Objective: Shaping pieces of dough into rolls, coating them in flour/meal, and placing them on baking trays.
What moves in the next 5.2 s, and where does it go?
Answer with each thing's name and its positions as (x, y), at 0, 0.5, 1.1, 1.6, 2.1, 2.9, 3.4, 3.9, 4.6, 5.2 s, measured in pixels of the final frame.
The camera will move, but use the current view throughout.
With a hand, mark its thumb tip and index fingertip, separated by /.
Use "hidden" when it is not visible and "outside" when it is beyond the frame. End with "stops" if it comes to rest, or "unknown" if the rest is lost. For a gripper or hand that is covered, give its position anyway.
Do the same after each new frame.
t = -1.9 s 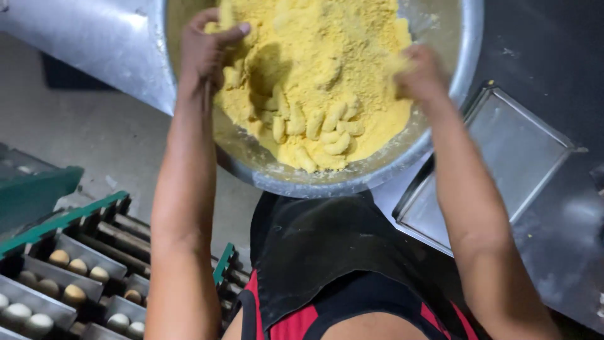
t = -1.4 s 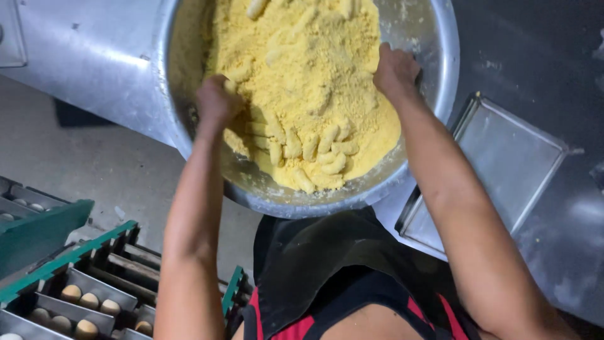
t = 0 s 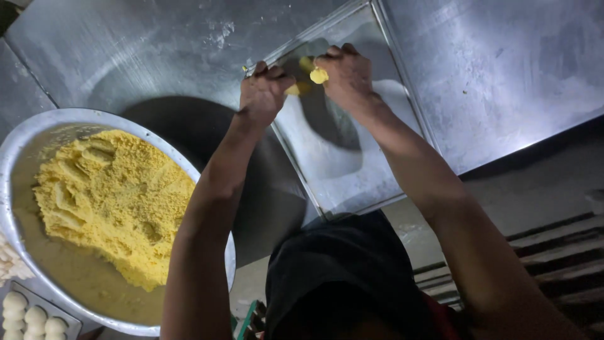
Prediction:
yellow coated dough roll: (295, 88) (287, 84) (249, 49) stops
yellow coated dough roll: (311, 68) (277, 27) stops
yellow coated dough roll: (319, 76) (349, 43) (348, 12) stops
left hand: (282, 88)/(291, 82) (304, 124)/(309, 93) (314, 95)/(314, 84) (297, 102)/(304, 89) (295, 118)/(299, 101) (172, 190)/(142, 180) (102, 179)/(84, 178) (76, 159)/(70, 161) unknown
right hand: (328, 76)/(317, 64) (356, 52)/(358, 38) (343, 113)/(348, 89) (361, 75)/(358, 66) (363, 91)/(366, 70) (256, 92)/(247, 75) (127, 159)/(114, 139) (107, 113)/(107, 102) (48, 134)/(67, 122) (135, 198)/(105, 181)

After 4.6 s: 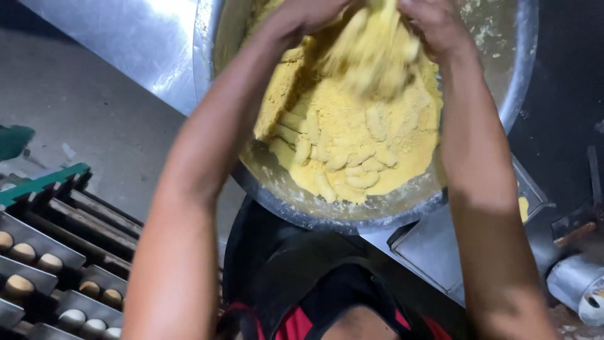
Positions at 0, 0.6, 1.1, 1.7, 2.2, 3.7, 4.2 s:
bunch of coated dough rolls: hidden hidden hidden hidden (316, 176) (492, 226) (468, 215)
bunch of coated dough rolls: hidden hidden (396, 144) (382, 113) (381, 138) (481, 250) (482, 227)
right hand: outside/(405, 6) (367, 137)/(368, 90) (388, 153)/(395, 137) (368, 124)/(383, 109) (370, 146)/(386, 136) (483, 242)/(489, 233) (474, 232)/(491, 226)

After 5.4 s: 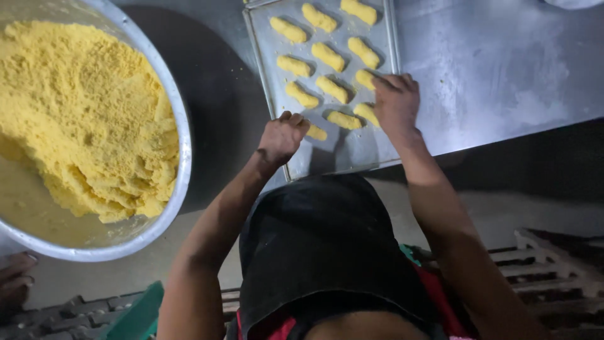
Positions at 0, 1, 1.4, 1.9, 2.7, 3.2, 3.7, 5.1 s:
metal baking tray: (326, 80) (326, 80) (326, 80) (326, 80) (326, 80) (326, 80) (330, 76) (281, 5)
yellow coated dough roll: hidden hidden hidden (115, 135) (83, 137) (315, 131) (253, 32) (253, 32)
bunch of coated dough rolls: hidden hidden (103, 115) (59, 117) (165, 117) (331, 128) (265, 39) (265, 39)
left hand: (299, 133)/(304, 125) (146, 180)/(148, 165) (88, 138)/(80, 136) (94, 149)/(83, 149) (80, 141)/(74, 133) (289, 135)/(300, 127) (284, 131)/(282, 126) (247, 114)/(246, 110)
right hand: (374, 91)/(371, 79) (180, 121)/(157, 109) (154, 120)/(142, 106) (117, 117)/(114, 103) (247, 116)/(249, 91) (353, 131)/(361, 116) (398, 125)/(402, 118) (380, 82)/(383, 69)

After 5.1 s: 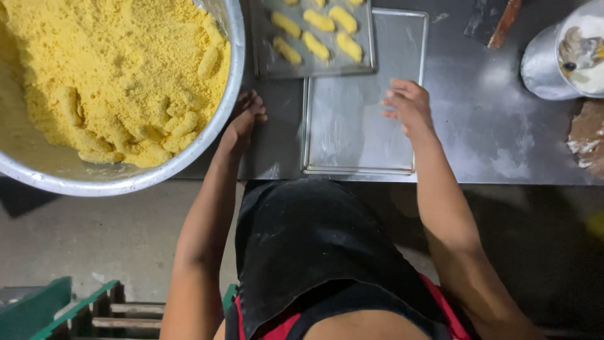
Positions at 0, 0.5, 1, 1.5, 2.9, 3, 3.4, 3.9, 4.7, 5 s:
bunch of coated dough rolls: hidden hidden hidden hidden (86, 112) (88, 101) (195, 91) (326, 64) (359, 85) (372, 96)
bunch of coated dough rolls: hidden hidden hidden (212, 6) (199, 46) (200, 44) (260, 89) (355, 63) (409, 56) (394, 86)
left hand: (256, 101)/(256, 97) (226, 166)/(229, 155) (93, 117)/(82, 111) (138, 129)/(123, 124) (87, 110)/(85, 94) (96, 103)/(93, 82) (207, 96)/(212, 77) (318, 61)/(326, 58) (359, 97)/(366, 84) (363, 100)/(370, 93)
right hand: (389, 95)/(391, 85) (382, 105)/(385, 98) (195, 80)/(186, 75) (211, 27)/(213, 11) (197, 58)/(195, 40) (188, 56)/(189, 37) (253, 84)/(248, 72) (360, 74)/(358, 52) (412, 72)/(417, 57) (399, 100)/(401, 91)

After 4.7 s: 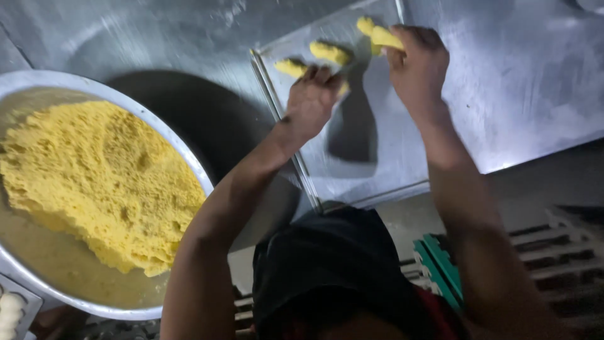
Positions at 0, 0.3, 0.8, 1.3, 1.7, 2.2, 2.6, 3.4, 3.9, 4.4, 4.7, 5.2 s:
bunch of coated dough rolls: (335, 87) (357, 91) (329, 103) hidden hidden hidden hidden hidden hidden hidden hidden hidden
bunch of coated dough rolls: (381, 36) (377, 74) (378, 71) hidden hidden hidden hidden hidden hidden hidden hidden hidden
bunch of coated dough rolls: hidden hidden hidden hidden hidden hidden hidden (127, 217) (106, 223) (111, 220) (126, 191) (306, 106)
bunch of coated dough rolls: hidden hidden hidden hidden hidden hidden (101, 164) (104, 181) (98, 178) (139, 190) (195, 179) (336, 86)
left hand: (338, 100)/(342, 84) (347, 98)/(353, 88) (316, 113)/(321, 103) (197, 181)/(191, 163) (165, 175)/(138, 165) (142, 189)/(124, 191) (147, 230)/(141, 218) (132, 218)/(134, 223) (121, 231)/(114, 218) (122, 223)/(116, 214) (146, 206)/(141, 184) (299, 106)/(306, 103)
right hand: (391, 54)/(390, 35) (387, 88)/(386, 78) (362, 91)/(360, 83) (387, 55)/(384, 37) (152, 146)/(132, 134) (147, 186)/(130, 171) (109, 165)/(97, 161) (85, 188)/(95, 168) (93, 188)/(91, 170) (119, 191)/(120, 165) (187, 183)/(190, 163) (339, 99)/(340, 81)

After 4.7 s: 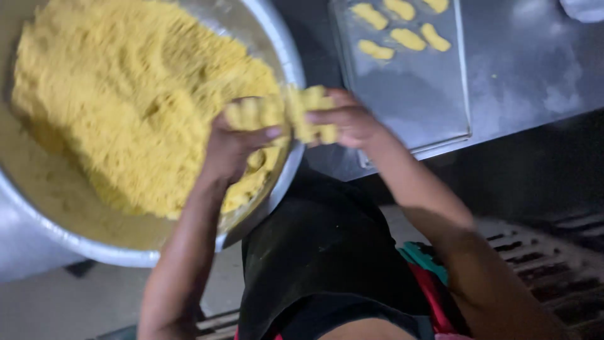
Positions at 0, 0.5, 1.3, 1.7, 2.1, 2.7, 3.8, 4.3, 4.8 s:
bunch of coated dough rolls: (253, 115) (383, 71) (422, 79) (391, 91) hidden hidden hidden hidden hidden
bunch of coated dough rolls: (311, 115) (407, 57) (445, 62) (453, 60) hidden hidden hidden hidden hidden
bunch of coated dough rolls: hidden hidden hidden hidden hidden hidden (159, 132) (155, 106) (302, 87)
bunch of coated dough rolls: hidden hidden hidden hidden hidden hidden (218, 53) (199, 49) (362, 71)
left hand: (278, 132)/(270, 109) (379, 69)/(381, 68) (416, 89)/(417, 80) (380, 94)/(382, 85) (284, 102)/(290, 80) (192, 136)/(194, 159) (167, 139)/(160, 127) (152, 109)/(146, 99) (306, 104)/(307, 81)
right hand: (309, 117)/(302, 100) (408, 69)/(412, 53) (454, 73)/(452, 62) (430, 78)/(432, 72) (436, 61)/(440, 47) (244, 94)/(255, 72) (222, 62)/(221, 47) (192, 66)/(189, 47) (360, 83)/(357, 66)

